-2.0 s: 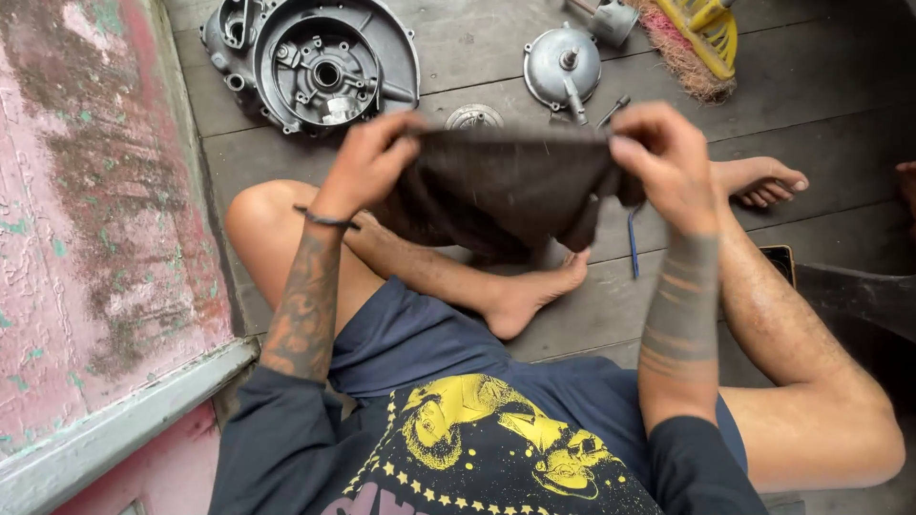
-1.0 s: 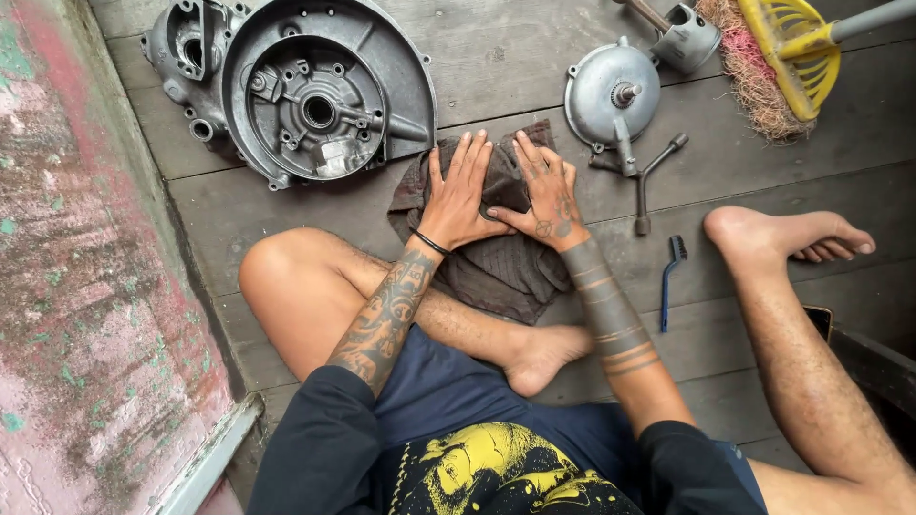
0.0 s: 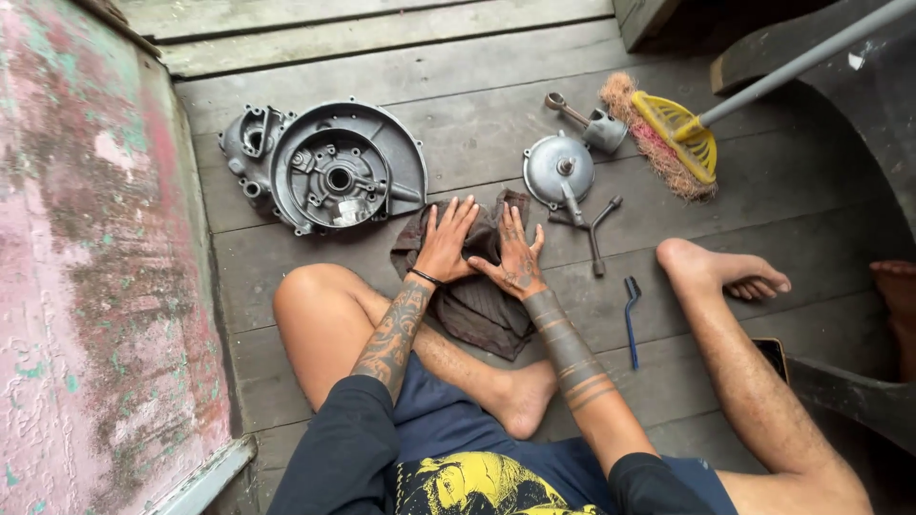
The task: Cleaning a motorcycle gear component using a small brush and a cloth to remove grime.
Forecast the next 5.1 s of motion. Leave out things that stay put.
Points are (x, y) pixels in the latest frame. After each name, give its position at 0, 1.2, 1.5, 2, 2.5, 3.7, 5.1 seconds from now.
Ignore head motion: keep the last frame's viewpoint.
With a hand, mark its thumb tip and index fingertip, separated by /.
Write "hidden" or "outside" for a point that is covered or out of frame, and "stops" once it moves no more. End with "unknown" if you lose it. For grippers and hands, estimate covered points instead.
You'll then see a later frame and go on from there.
dark brown cloth: (472, 275) (488, 276) (497, 276) (503, 280) (494, 271) (528, 309) (602, 273)
left hand: (479, 269)/(477, 206) (481, 263)/(471, 211) (485, 254)/(475, 228) (489, 273)/(490, 247) (495, 278)/(481, 209) (518, 297)/(507, 266) (478, 272)/(462, 223)
right hand: (469, 258)/(497, 212) (487, 270)/(506, 239) (496, 267)/(510, 240) (500, 278)/(510, 248) (501, 271)/(507, 215) (544, 278)/(539, 266) (658, 237)/(694, 245)

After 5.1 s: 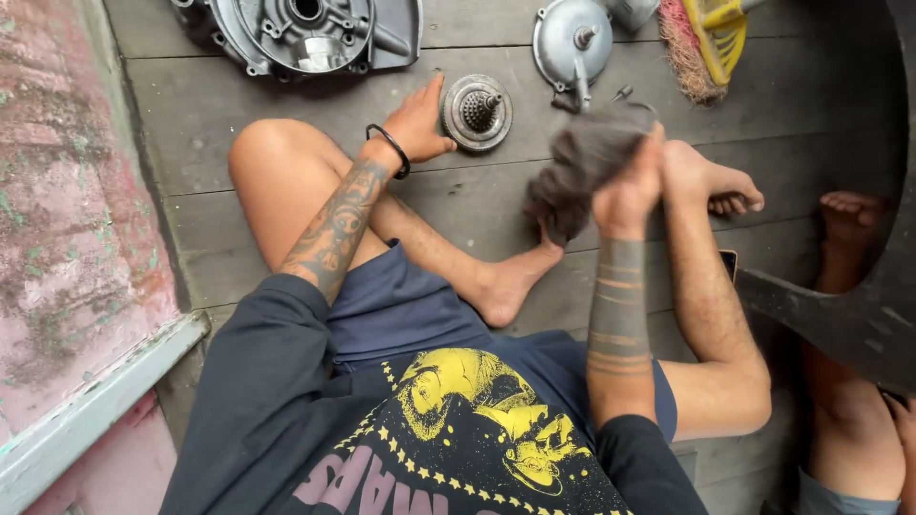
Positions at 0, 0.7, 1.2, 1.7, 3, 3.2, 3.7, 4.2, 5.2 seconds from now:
dark brown cloth: (587, 169) (460, 149) (473, 154) (624, 207) (742, 262) (775, 291) (717, 325) stops
round metal gear with shaft: (477, 112) (459, 114) (482, 118) (493, 134) (537, 139) stops
small blue brush: (621, 219) (621, 219) (621, 219) (621, 219) (621, 219) (621, 219) (669, 235) (621, 161) (578, 185)
left hand: (451, 144)/(440, 78) (435, 127)/(439, 106) (450, 121)/(455, 103) (465, 129)/(465, 99) (499, 120)/(507, 94) (462, 101)/(456, 80) (363, 111)/(330, 108) (352, 126)/(322, 117) (361, 138)/(329, 131)
right hand: (657, 138)/(691, 153) (473, 137)/(461, 122) (487, 122)/(484, 105) (588, 197)/(586, 184) (696, 222)/(675, 224) (682, 200)/(650, 211) (684, 258)/(684, 254) (636, 166)/(646, 173) (606, 184)/(611, 188)

